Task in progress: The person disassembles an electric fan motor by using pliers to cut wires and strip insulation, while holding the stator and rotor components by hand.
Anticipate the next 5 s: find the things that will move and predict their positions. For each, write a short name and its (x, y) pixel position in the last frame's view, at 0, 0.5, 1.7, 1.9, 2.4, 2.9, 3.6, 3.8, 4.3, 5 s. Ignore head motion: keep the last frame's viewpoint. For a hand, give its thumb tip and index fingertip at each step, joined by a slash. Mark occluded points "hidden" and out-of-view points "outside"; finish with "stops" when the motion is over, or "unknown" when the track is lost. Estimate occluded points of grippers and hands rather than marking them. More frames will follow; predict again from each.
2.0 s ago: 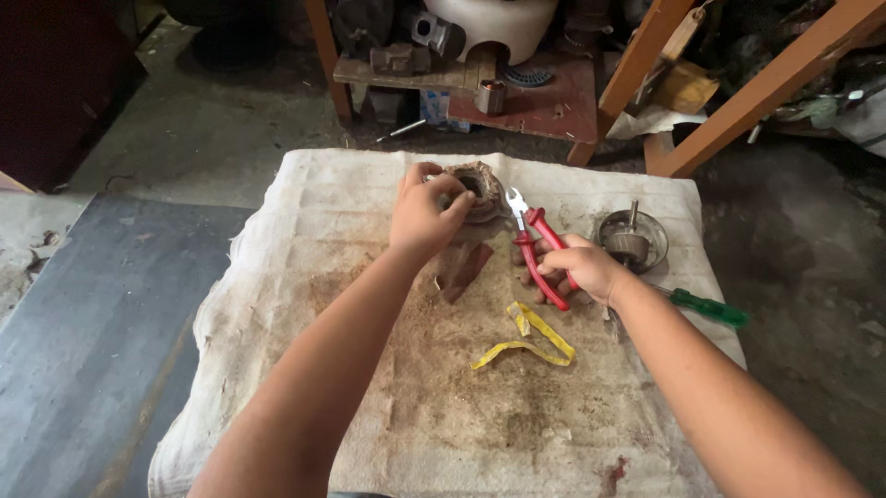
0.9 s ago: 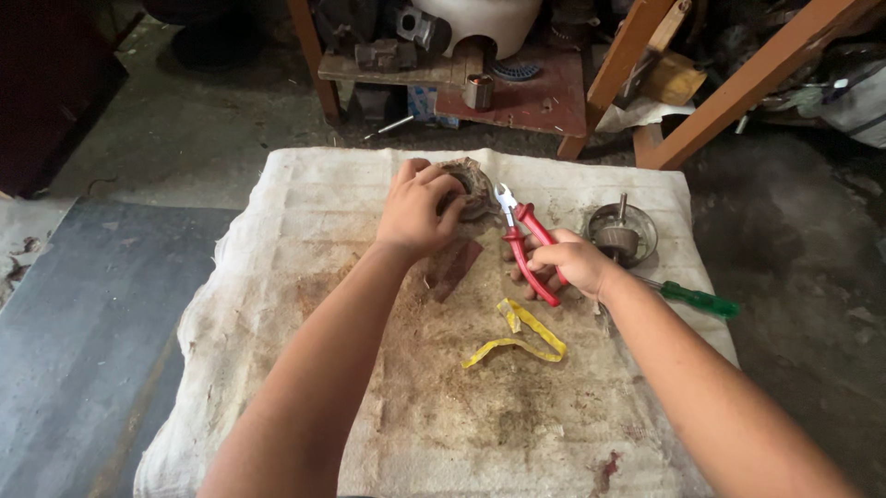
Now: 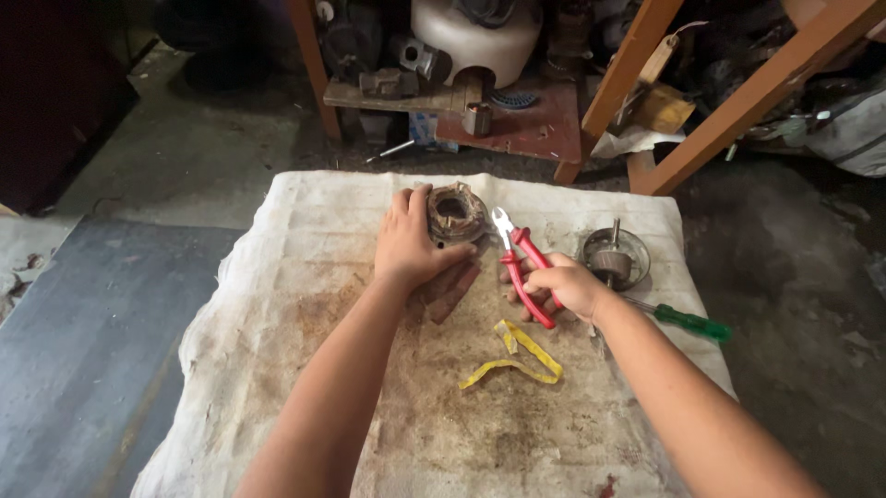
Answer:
red-handled cutting pliers: (519, 256) (519, 256) (502, 269) (501, 275) (502, 271) (507, 269) (505, 267) (506, 267) (522, 260) (508, 271)
left hand: (469, 252)/(425, 187) (468, 260)/(431, 188) (454, 254)/(434, 184) (454, 252)/(436, 188) (445, 250)/(439, 190) (440, 249)/(450, 198) (449, 250)/(434, 188) (448, 251)/(434, 189) (444, 251)/(431, 186) (442, 249)/(438, 194)
right hand: (533, 282)/(508, 275) (530, 284)/(507, 278) (538, 293)/(505, 298) (542, 296)/(501, 310) (537, 292)/(513, 301) (530, 281)/(507, 288) (508, 301)/(513, 290) (506, 303)/(512, 284) (530, 293)/(526, 258) (543, 287)/(502, 294)

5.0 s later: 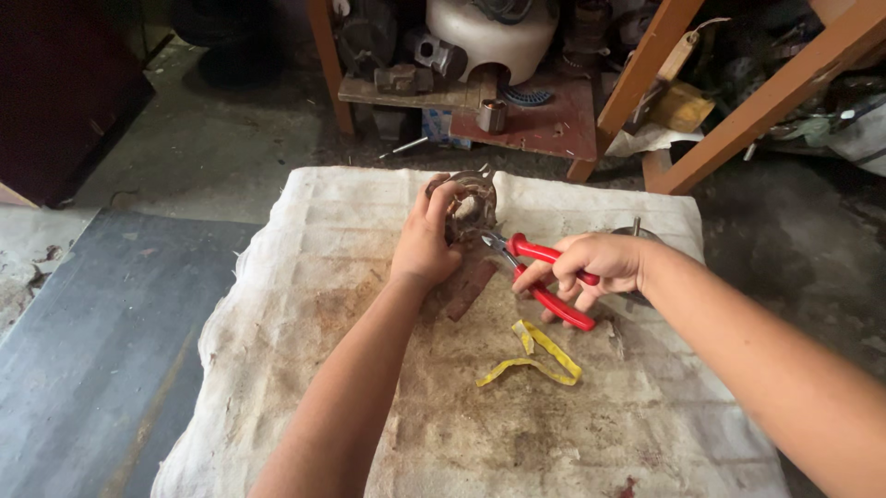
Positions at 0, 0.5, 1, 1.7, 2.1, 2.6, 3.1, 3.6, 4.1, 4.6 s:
red-handled cutting pliers: (529, 267) (530, 267) (529, 267) (531, 257) (532, 249) (537, 244) (482, 294) (526, 256) (527, 266) (529, 263)
right hand: (565, 284)/(521, 290) (566, 284)/(525, 291) (559, 283)/(521, 293) (568, 294)/(529, 293) (560, 283)/(560, 273) (574, 273)/(562, 261) (526, 334)/(466, 309) (564, 301)/(501, 266) (571, 272)/(509, 284) (582, 274)/(521, 286)

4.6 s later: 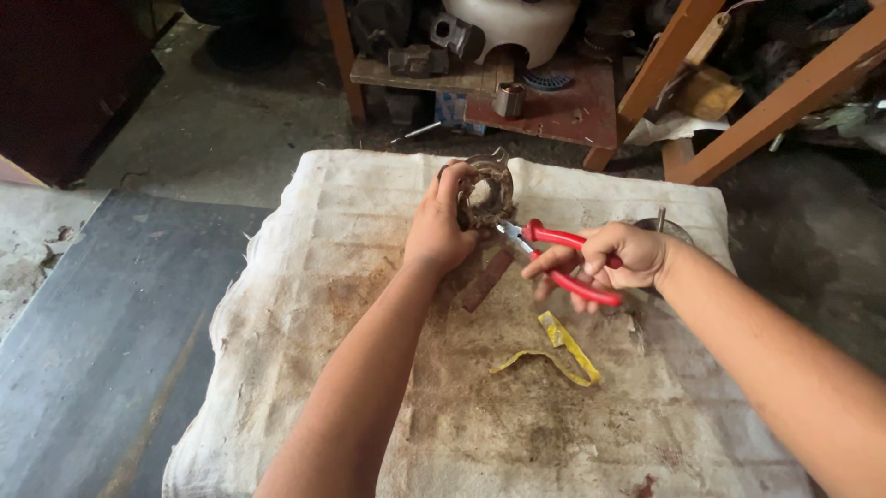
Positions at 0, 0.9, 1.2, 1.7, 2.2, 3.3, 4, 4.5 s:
round metal motor stator: (483, 194) (484, 193) (484, 193) (500, 195) (504, 211) (448, 173) (497, 185) (492, 195)
red-handled cutting pliers: (544, 252) (546, 253) (561, 246) (579, 240) (582, 251) (544, 246) (580, 255) (580, 255)
red tape strip: hidden hidden hidden hidden hidden (457, 163) (506, 184) (501, 182)
left hand: (483, 232)/(471, 172) (489, 232)/(466, 170) (504, 225)/(468, 171) (504, 216)/(466, 184) (500, 252)/(501, 207) (453, 183)/(445, 191) (477, 219)/(471, 187) (487, 225)/(452, 189)
right hand: (600, 264)/(534, 275) (576, 304)/(558, 299) (588, 302)/(572, 296) (602, 292)/(580, 285) (629, 286)/(582, 271) (550, 263)/(559, 244) (495, 214)/(507, 198) (520, 209)/(517, 192)

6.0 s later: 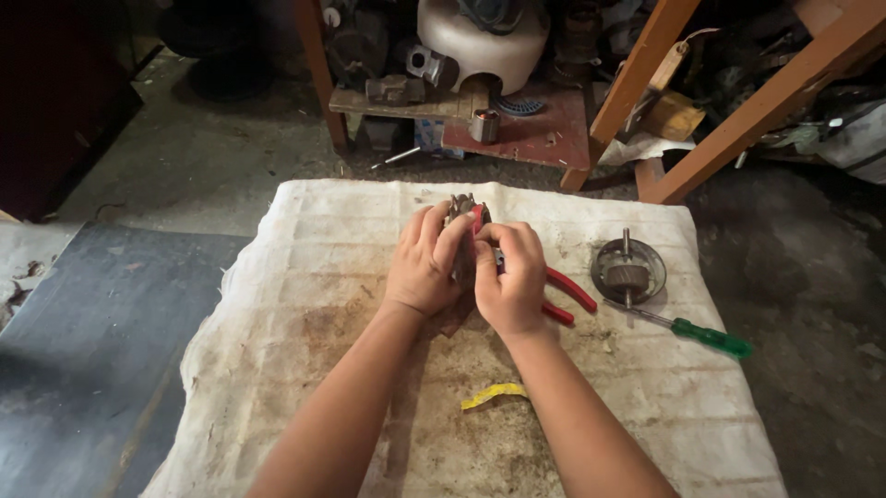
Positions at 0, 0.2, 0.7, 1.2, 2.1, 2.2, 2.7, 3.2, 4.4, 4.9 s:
round metal motor stator: (467, 228) (461, 227) (435, 221) (443, 229) (442, 227) (443, 226) (446, 219) (446, 222) (454, 208) (477, 207)
red tape strip: (478, 219) (468, 217) (450, 219) (454, 226) (467, 230) (465, 228) (462, 215) (463, 222) (536, 207) (534, 234)
left hand: (464, 255)/(468, 212) (460, 257)/(459, 203) (458, 252)/(394, 178) (461, 265)/(431, 192) (461, 259)/(431, 201) (460, 259)/(430, 202) (456, 246)/(405, 186) (468, 260)/(410, 189) (467, 250)/(413, 194) (468, 248)/(447, 204)
right hand: (478, 239)/(482, 237) (472, 244)/(474, 240) (481, 244)/(479, 242) (500, 234)/(499, 233) (536, 222)/(541, 216) (503, 230)/(523, 212) (494, 236)/(505, 249) (499, 236)/(514, 251) (594, 223)/(591, 220) (584, 220)/(582, 241)

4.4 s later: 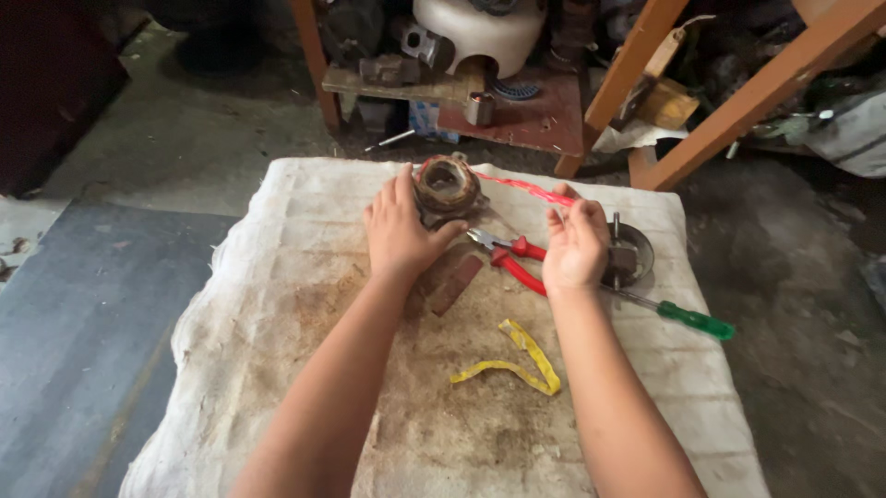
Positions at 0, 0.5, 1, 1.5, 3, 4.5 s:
round metal motor stator: (446, 187) (468, 186) (478, 188) (480, 192) (454, 196) (444, 202)
red-handled cutting pliers: (515, 257) (515, 257) (515, 257) (515, 257) (554, 223) (510, 233)
red tape strip: (526, 188) (523, 215) (543, 205) (605, 100) (542, 201) (542, 201)
left hand: (458, 229)/(406, 172) (458, 226)/(438, 183) (450, 222)/(442, 206) (444, 213)/(440, 200) (430, 196)/(418, 193) (465, 231)/(409, 181)
right hand: (582, 204)/(580, 201) (573, 201)/(570, 221) (554, 223)/(581, 209) (597, 79)/(588, 81) (544, 248)/(548, 233) (502, 249)/(506, 233)

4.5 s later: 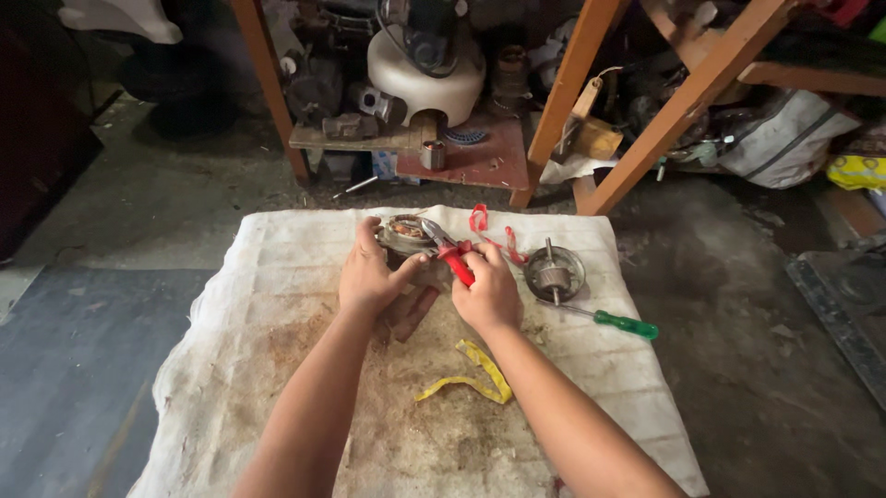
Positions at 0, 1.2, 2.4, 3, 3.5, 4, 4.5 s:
red-handled cutting pliers: (454, 256) (459, 252) (516, 246) (475, 253) (467, 262) (484, 266) (467, 252)
right hand: (459, 273)/(461, 258) (462, 269)/(463, 253) (509, 249)/(528, 234) (461, 285)/(471, 252) (464, 282)/(463, 266) (504, 287)/(484, 264) (490, 288)/(467, 276)

